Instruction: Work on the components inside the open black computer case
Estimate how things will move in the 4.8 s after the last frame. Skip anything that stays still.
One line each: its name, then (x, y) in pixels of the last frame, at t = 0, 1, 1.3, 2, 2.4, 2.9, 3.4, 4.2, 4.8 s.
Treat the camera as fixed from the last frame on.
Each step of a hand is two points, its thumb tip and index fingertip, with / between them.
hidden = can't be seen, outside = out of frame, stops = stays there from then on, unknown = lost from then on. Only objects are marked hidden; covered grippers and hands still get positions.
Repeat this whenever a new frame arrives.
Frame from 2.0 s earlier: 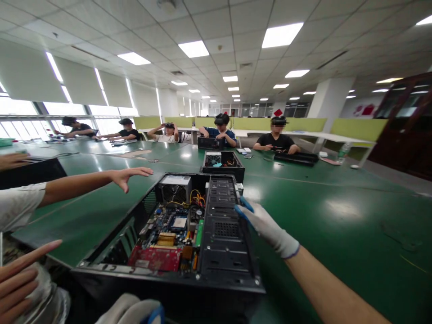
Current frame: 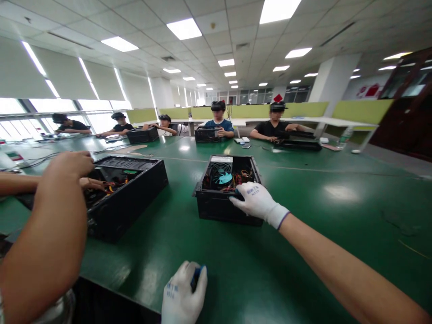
black computer case with green motherboard: (229, 187) (280, 288) (284, 302) (274, 292) (271, 290) (273, 287) (269, 281) stops
CPU cooler with teal fan: (223, 178) (223, 178) (236, 236) (248, 235) (273, 216) (263, 204) (265, 203) (268, 209) (262, 205)
left hand: (204, 269)/(202, 273) outside outside outside outside outside outside outside (260, 252)/(251, 243)
right hand: (230, 199)/(238, 194) outside (261, 274)/(256, 252) (272, 256)/(268, 252) (283, 228)/(284, 226) (262, 203)/(269, 203) (266, 215)/(270, 208) (274, 229)/(276, 211) (278, 218)/(281, 215)

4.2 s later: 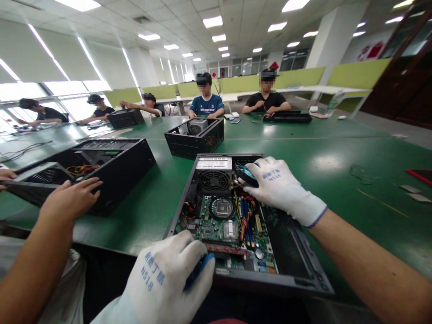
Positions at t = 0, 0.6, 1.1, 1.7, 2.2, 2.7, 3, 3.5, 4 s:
left hand: (208, 255)/(204, 263) (231, 205)/(226, 200) (222, 209)/(226, 198) (221, 209)/(224, 197) (225, 208)/(227, 204) (224, 210)/(224, 204) stops
right hand: (245, 186)/(249, 171) (250, 177)/(255, 175) (247, 177)/(252, 172) stops

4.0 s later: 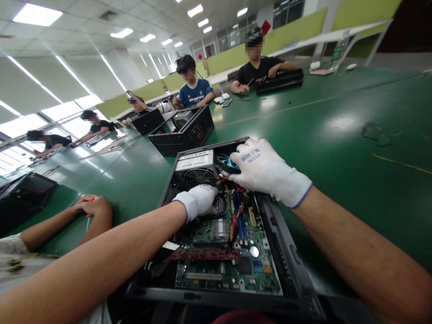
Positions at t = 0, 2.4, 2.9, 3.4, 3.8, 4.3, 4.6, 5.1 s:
black computer case with green motherboard: (220, 228) (106, 213) (90, 200) stops
CPU cooler with teal fan: (229, 163) (35, 192) stops
black computer case with gray power supply: (182, 131) (182, 131) (182, 136) (183, 136) (190, 154) (203, 186) (209, 197) (213, 205)
left hand: (214, 212)/(215, 200) (146, 240)/(152, 226) unknown
right hand: (226, 173)/(236, 164) (124, 186)/(142, 171) (177, 145)/(181, 131) (175, 141)/(179, 134) (184, 160)/(193, 154) (193, 257)/(199, 235) (212, 278)/(208, 259) (263, 287)/(237, 257)

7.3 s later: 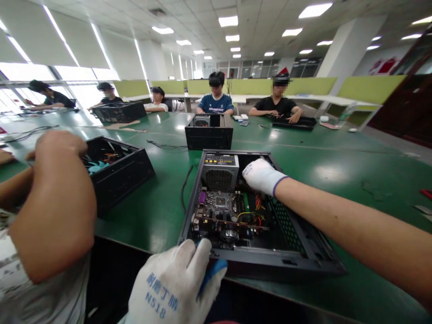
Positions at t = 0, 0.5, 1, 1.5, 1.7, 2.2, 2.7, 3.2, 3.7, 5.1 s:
black computer case with gray power supply: (246, 213) (251, 213) (251, 213) (251, 213) (251, 213) (251, 213) (251, 213) (251, 213) (247, 210) (137, 177)
black CPU cooler with red label: (246, 178) (265, 177) (274, 178) (274, 179) (275, 179) (274, 180) (274, 180) (274, 179) (285, 171) hidden
left hand: (217, 261)/(209, 242) (217, 229)/(221, 209) (228, 204)/(227, 194) (222, 206)/(224, 198) (222, 203)/(224, 198) (220, 205)/(221, 198) (221, 207)/(224, 197) (222, 210)/(225, 197) (243, 193)/(235, 191) (162, 188)/(160, 183)
right hand: (246, 183)/(247, 182) (253, 180)/(253, 178) (257, 180)/(256, 179) (256, 181)/(257, 181) (257, 182)/(258, 182) (256, 182)/(258, 183) (256, 183)/(258, 183) (255, 182)/(257, 182) (269, 176)/(269, 161) unknown

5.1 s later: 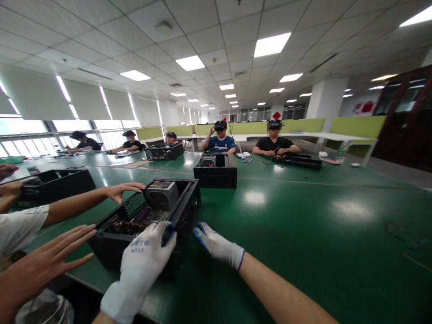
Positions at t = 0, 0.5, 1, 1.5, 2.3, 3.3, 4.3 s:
black computer case with gray power supply: (149, 221) (137, 205) (110, 206) stops
black computer case with wide front panel: (216, 171) (216, 171) (216, 171) (213, 172) (215, 173) (239, 213) (258, 267)
left hand: (172, 233)/(170, 227) (164, 206)/(158, 203) (223, 236)/(219, 231) (226, 236)/(223, 232) (165, 242)/(159, 250) (200, 234)/(197, 223) (238, 317)/outside

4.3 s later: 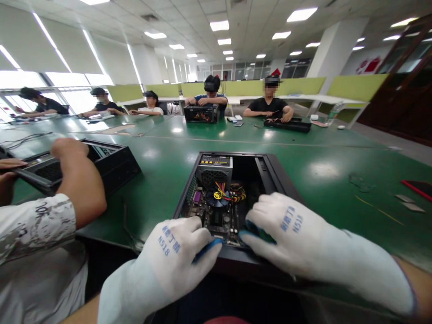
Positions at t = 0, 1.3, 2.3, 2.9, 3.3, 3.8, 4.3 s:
black computer case with wide front panel: (240, 212) (250, 211) (248, 209) (248, 211) stops
black CPU cooler with yellow label: (218, 196) (218, 196) (218, 196) (218, 196) (220, 195) (219, 196) (238, 191)
bundle of yellow, red and black power cables: (235, 193) (239, 180) (236, 183) (235, 181) hidden hidden hidden
right hand: (244, 237)/(249, 230) (249, 196)/(250, 192) (239, 187)/(238, 185) (234, 186)/(241, 182) (224, 207)/(218, 190) (223, 210)/(207, 189) (241, 206)/(233, 184)

